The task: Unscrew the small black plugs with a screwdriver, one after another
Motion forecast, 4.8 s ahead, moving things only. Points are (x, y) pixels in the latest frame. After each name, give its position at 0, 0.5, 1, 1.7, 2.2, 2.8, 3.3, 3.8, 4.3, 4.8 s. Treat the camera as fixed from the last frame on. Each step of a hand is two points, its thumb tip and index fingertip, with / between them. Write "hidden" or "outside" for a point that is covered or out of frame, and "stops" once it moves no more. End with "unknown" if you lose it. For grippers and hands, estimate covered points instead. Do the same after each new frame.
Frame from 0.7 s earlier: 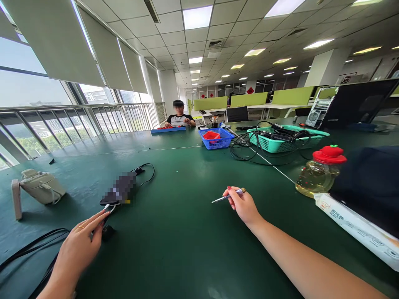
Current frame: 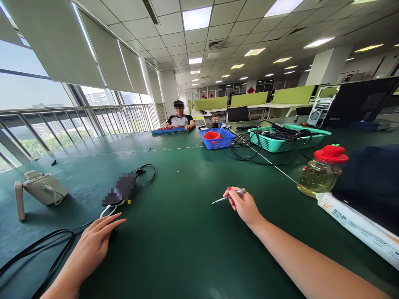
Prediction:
small black plug: hidden hidden hidden hidden hidden hidden hidden hidden (104, 233) (144, 225)
left hand: (111, 230)/(124, 220) (114, 231)/(126, 224) (113, 231)/(124, 222) (115, 232)/(123, 224) (115, 228)/(120, 223) (117, 231)/(122, 224) (118, 229)/(123, 224) (115, 227)/(116, 223) (117, 224)/(108, 234) (150, 232)/(147, 220)

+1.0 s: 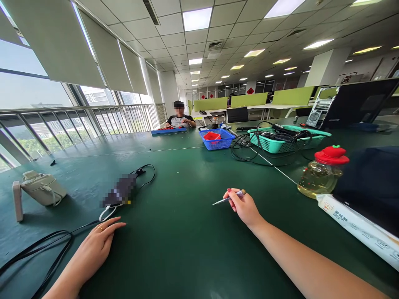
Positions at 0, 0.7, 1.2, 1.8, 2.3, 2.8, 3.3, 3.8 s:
small black plug: hidden hidden hidden hidden hidden hidden (103, 233) (144, 226)
left hand: (112, 232)/(124, 223) (114, 232)/(123, 225) (114, 228)/(120, 223) (117, 232)/(121, 225) (118, 230)/(123, 225) (115, 228)/(116, 223) (117, 225)/(108, 234) (150, 233)/(147, 220)

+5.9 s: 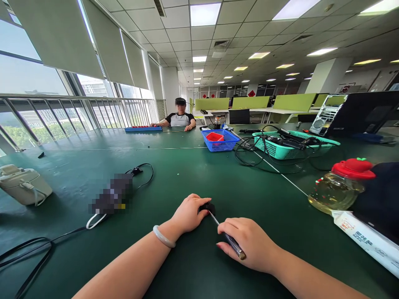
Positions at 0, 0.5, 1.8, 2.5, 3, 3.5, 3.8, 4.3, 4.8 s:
right hand: (222, 243)/(221, 237) (222, 245)/(222, 241) (220, 238)/(226, 248) (220, 236)/(224, 244) (218, 239)/(220, 244) (221, 233)/(223, 242) (222, 233)/(223, 242) (221, 238)/(224, 246) (220, 236)/(223, 244)

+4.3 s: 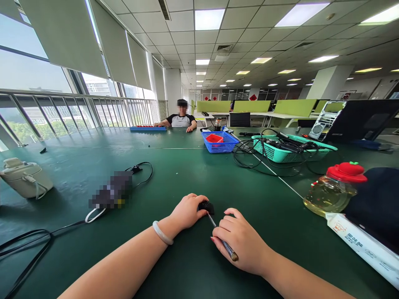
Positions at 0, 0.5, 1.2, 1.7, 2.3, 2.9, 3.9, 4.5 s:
slim screwdriver with brass cap: (223, 238) (220, 239) (221, 236) (219, 236) (221, 235) (223, 234) (231, 206) (233, 207)
right hand: (216, 234)/(218, 242) (215, 232)/(217, 241) (216, 230)/(216, 238) (215, 232)/(215, 240) (216, 231)/(216, 239) (217, 229)/(216, 237) (233, 198)/(226, 204) (229, 203)/(224, 208)

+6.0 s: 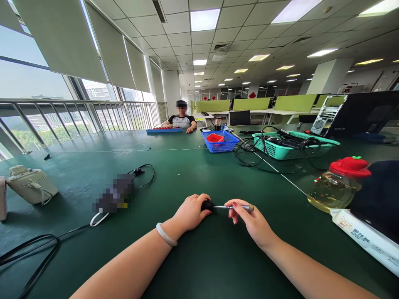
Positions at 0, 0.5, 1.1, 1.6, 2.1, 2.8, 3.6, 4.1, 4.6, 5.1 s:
slim screwdriver with brass cap: (234, 208) (230, 223) (224, 227) (227, 216) (237, 206) (238, 212) (229, 216) (225, 210) (222, 219) (220, 220)
left hand: (210, 212)/(211, 202) (209, 211)/(210, 201) (208, 211)/(211, 200) (210, 212)/(211, 194) (211, 214)/(213, 203) (211, 216)/(214, 203) (213, 218)/(213, 204) stops
right hand: (233, 201)/(225, 209) (227, 226)/(216, 221) (226, 231)/(216, 233) (228, 219)/(219, 220) (234, 203)/(234, 206) (233, 207)/(235, 215) (227, 215)/(221, 213) (232, 213)/(221, 203) (228, 221)/(216, 216) (230, 222)/(212, 216)

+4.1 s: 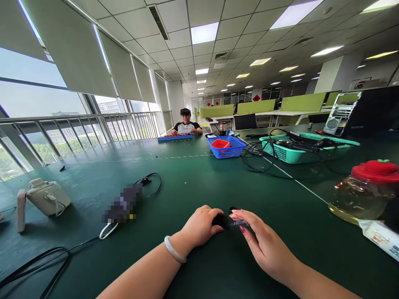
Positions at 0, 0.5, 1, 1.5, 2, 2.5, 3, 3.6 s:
slim screwdriver with brass cap: (237, 223) (234, 233) (232, 235) (231, 236) (240, 225) (238, 223) (259, 202) (256, 204)
left hand: (224, 230)/(224, 216) (228, 231)/(225, 216) (226, 231)/(225, 215) (224, 229)/(224, 214) (227, 235)/(225, 216) (226, 230)/(228, 218) (212, 213)/(221, 207) (216, 217)/(221, 212)
right hand: (244, 226)/(231, 215) (241, 235)/(227, 230) (242, 237)/(223, 231) (245, 242)/(226, 238) (245, 227)/(233, 218) (241, 224)/(231, 214) (264, 199)/(268, 188) (259, 198)/(262, 191)

